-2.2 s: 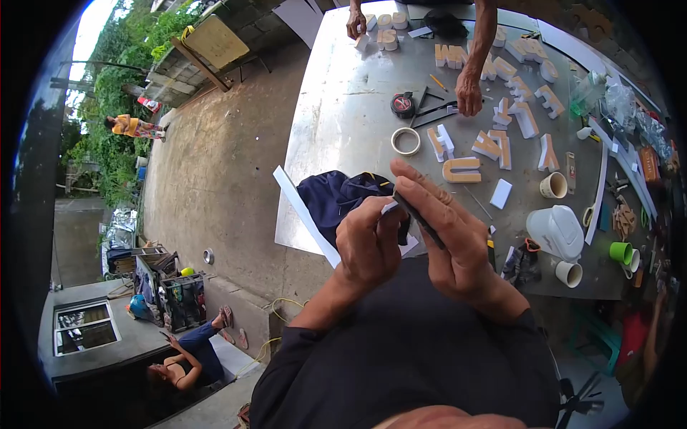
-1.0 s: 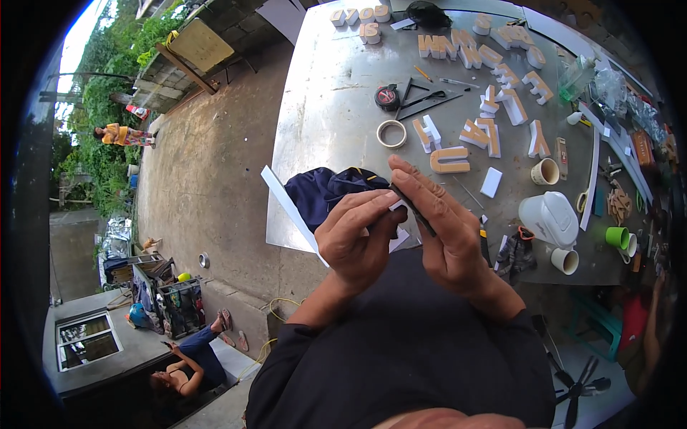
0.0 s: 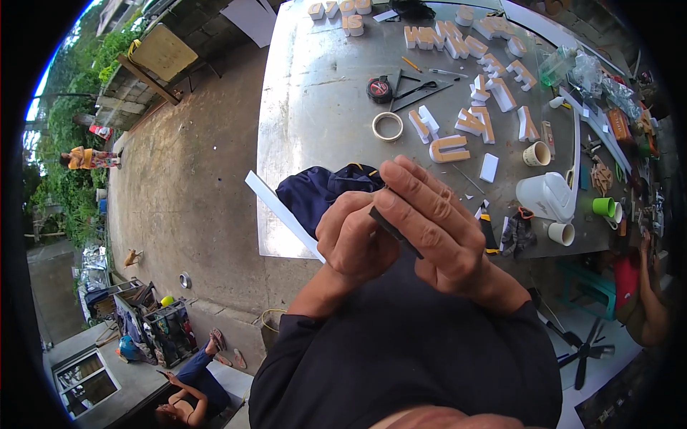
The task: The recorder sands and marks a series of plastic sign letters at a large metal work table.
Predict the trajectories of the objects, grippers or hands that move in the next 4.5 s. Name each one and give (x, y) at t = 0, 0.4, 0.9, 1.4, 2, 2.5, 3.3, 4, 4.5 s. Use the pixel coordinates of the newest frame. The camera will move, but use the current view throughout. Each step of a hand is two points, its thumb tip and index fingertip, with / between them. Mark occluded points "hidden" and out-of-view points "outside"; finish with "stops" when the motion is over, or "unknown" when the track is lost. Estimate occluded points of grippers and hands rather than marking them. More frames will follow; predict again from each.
small white plastic strip: (407, 211) (398, 202) (399, 199) (401, 197) (393, 194) (386, 191) hidden hidden (393, 180)
dark sandpaper block: (394, 231) (409, 206) (400, 212) (410, 198) (400, 200) (427, 205) (393, 198) (387, 200) (399, 176)
left hand: (386, 196)/(386, 198) (392, 194)/(389, 195) (392, 192)/(391, 191) (391, 193)/(392, 190) (392, 189)/(391, 186) (386, 190)/(377, 186) (384, 183)/(383, 184) (383, 178)/(385, 178) (385, 174)/(385, 174)
right hand: (419, 206)/(388, 176) (425, 202)/(392, 167) (416, 207)/(387, 178) (416, 197)/(393, 160) (412, 192)/(388, 159) (444, 195)/(415, 154) (421, 190)/(382, 157) (408, 196)/(375, 163) (408, 176)/(382, 135)

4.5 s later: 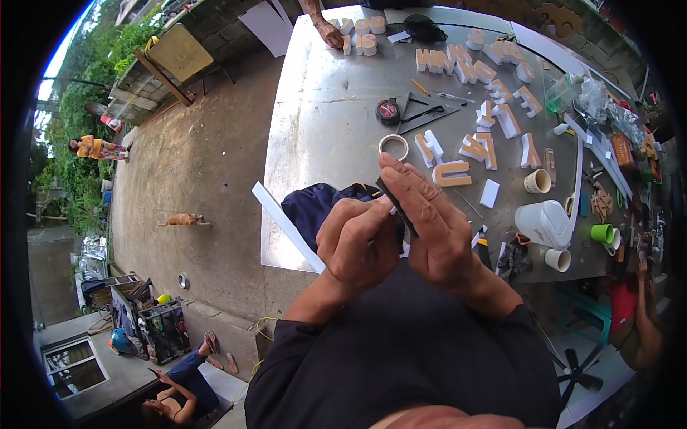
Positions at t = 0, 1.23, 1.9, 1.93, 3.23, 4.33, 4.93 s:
small white plastic strip: (392, 209) hidden (380, 210) (384, 214) hidden hidden (391, 231)
dark sandpaper block: (397, 207) (381, 212) (411, 220) (406, 218) (386, 220) (386, 212) (489, 169)
left hand: (385, 203)/(385, 204) (384, 196)/(381, 195) (381, 208)/(372, 199) (383, 208)/(374, 200) (381, 200)/(382, 199) (380, 195)/(381, 197) (371, 213)/(368, 212)
right hand: (406, 207)/(385, 169) (403, 204)/(377, 171) (435, 217)/(400, 176) (431, 217)/(395, 177) (421, 212)/(375, 184) (410, 207)/(375, 179) (497, 180)/(497, 132)

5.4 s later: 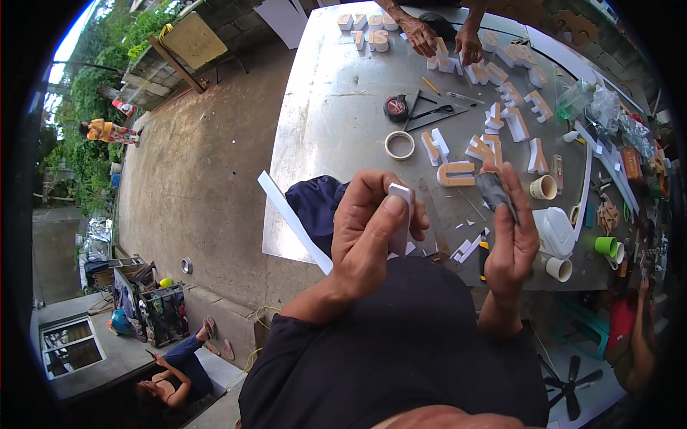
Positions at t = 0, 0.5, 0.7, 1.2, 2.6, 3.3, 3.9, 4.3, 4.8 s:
small white plastic strip: (400, 217) (452, 221) (462, 233) (472, 235) (475, 235) (476, 236) (462, 216) (466, 201) (479, 213)
dark sandpaper block: (495, 194) (505, 223) (498, 235) (506, 212) (522, 219) (485, 224) (484, 207) (507, 206) (543, 215)
left hand: (396, 198)/(404, 198) (454, 228)/(461, 220) (459, 235)/(469, 227) (470, 242)/(477, 240) (469, 228)/(472, 228) (469, 232)/(467, 231) (474, 213)/(470, 200) (468, 211)/(467, 197) (477, 218)/(479, 211)
right hand: (506, 206)/(505, 164) (514, 224)/(507, 192) (502, 238)/(490, 219) (508, 215)/(499, 189) (522, 219)/(525, 183) (502, 230)/(488, 200) (503, 210)/(498, 174) (505, 202)/(508, 167) (538, 217)/(540, 181)

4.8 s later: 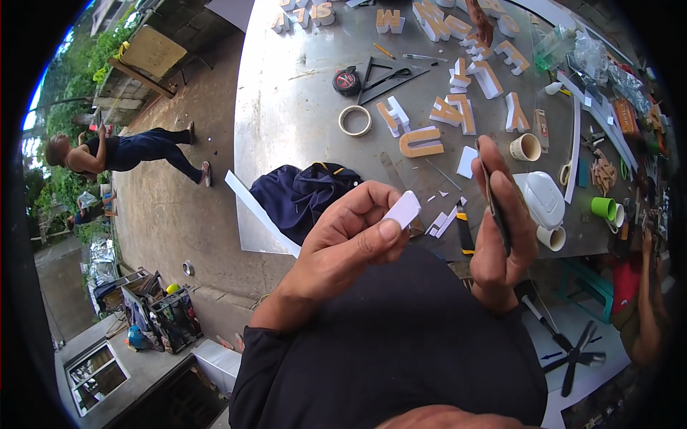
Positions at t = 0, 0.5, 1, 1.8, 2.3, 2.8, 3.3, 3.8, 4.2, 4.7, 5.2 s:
small white plastic strip: (400, 212) (393, 216) (398, 202) (395, 202) (405, 209) (394, 207) hidden hidden hidden (386, 206) hidden
dark sandpaper block: (496, 206) (498, 164) (431, 188) (466, 212) (427, 213) (408, 202) (400, 206) (401, 195) (395, 194) (414, 203) (389, 215)
left hand: (392, 221)/(405, 206) (401, 229)/(396, 199) (412, 210)/(402, 190) (393, 216)/(394, 177) (396, 214)/(400, 190) (391, 208)/(399, 195) (390, 206)/(397, 197) (387, 200)/(394, 185) (388, 197)/(394, 182) (389, 204)/(398, 180) (384, 201)/(393, 190)
right hand: (493, 206)/(485, 162) (508, 176)/(520, 132) (421, 212)/(416, 196) (462, 205)/(469, 160) (434, 207)/(409, 171) (415, 200)/(396, 172) (417, 197)/(395, 168) (416, 191)/(390, 162) (418, 186)/(389, 159) (436, 197)/(412, 158) (413, 194)/(387, 166)

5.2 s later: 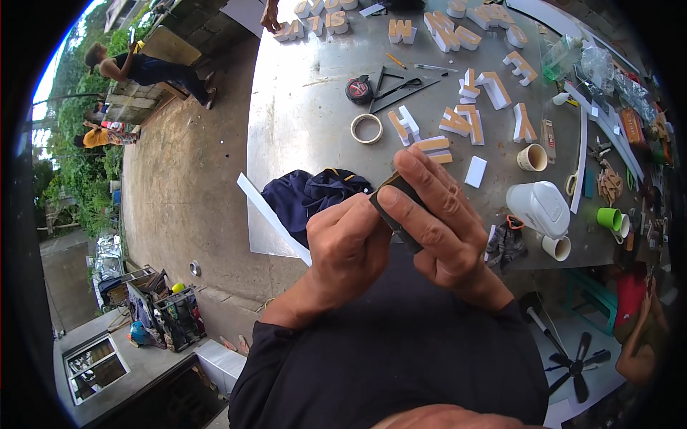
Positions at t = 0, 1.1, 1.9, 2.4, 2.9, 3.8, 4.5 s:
dark sandpaper block: (396, 213) (393, 216) (434, 165) (387, 203) (403, 193) (400, 190) (381, 193)
left hand: (391, 202)/(400, 191) (386, 204)/(392, 185) (386, 200)/(388, 179) (382, 202)/(388, 188) (383, 201)/(388, 188) (377, 198)/(386, 186) (375, 194)/(382, 177)
right hand: (419, 195)/(395, 167) (416, 203)/(390, 173) (435, 178)/(418, 140) (416, 196)/(385, 170) (410, 196)/(385, 168) (409, 202)/(379, 175) (409, 188)/(378, 159)

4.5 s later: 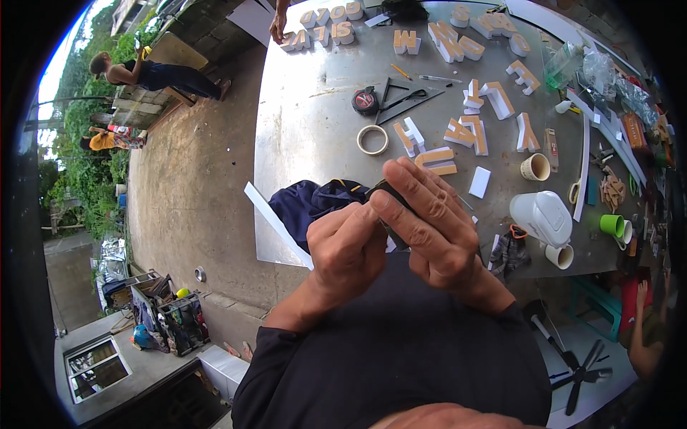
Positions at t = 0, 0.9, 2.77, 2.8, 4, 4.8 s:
small white plastic strip: hidden (385, 213) (382, 194) (382, 197) (380, 206) (372, 208)
dark sandpaper block: (388, 209) (403, 209) (413, 207) (411, 208) (388, 205) (424, 209)
left hand: (382, 209)/(389, 193) (381, 212)/(388, 206) (375, 200)/(369, 188) (376, 201)/(370, 190) (374, 203)/(372, 197) (371, 207)/(353, 201)
right hand: (414, 204)/(385, 176) (413, 215)/(382, 192) (420, 208)/(399, 165) (419, 208)/(398, 166) (409, 209)/(372, 182) (434, 210)/(414, 170)

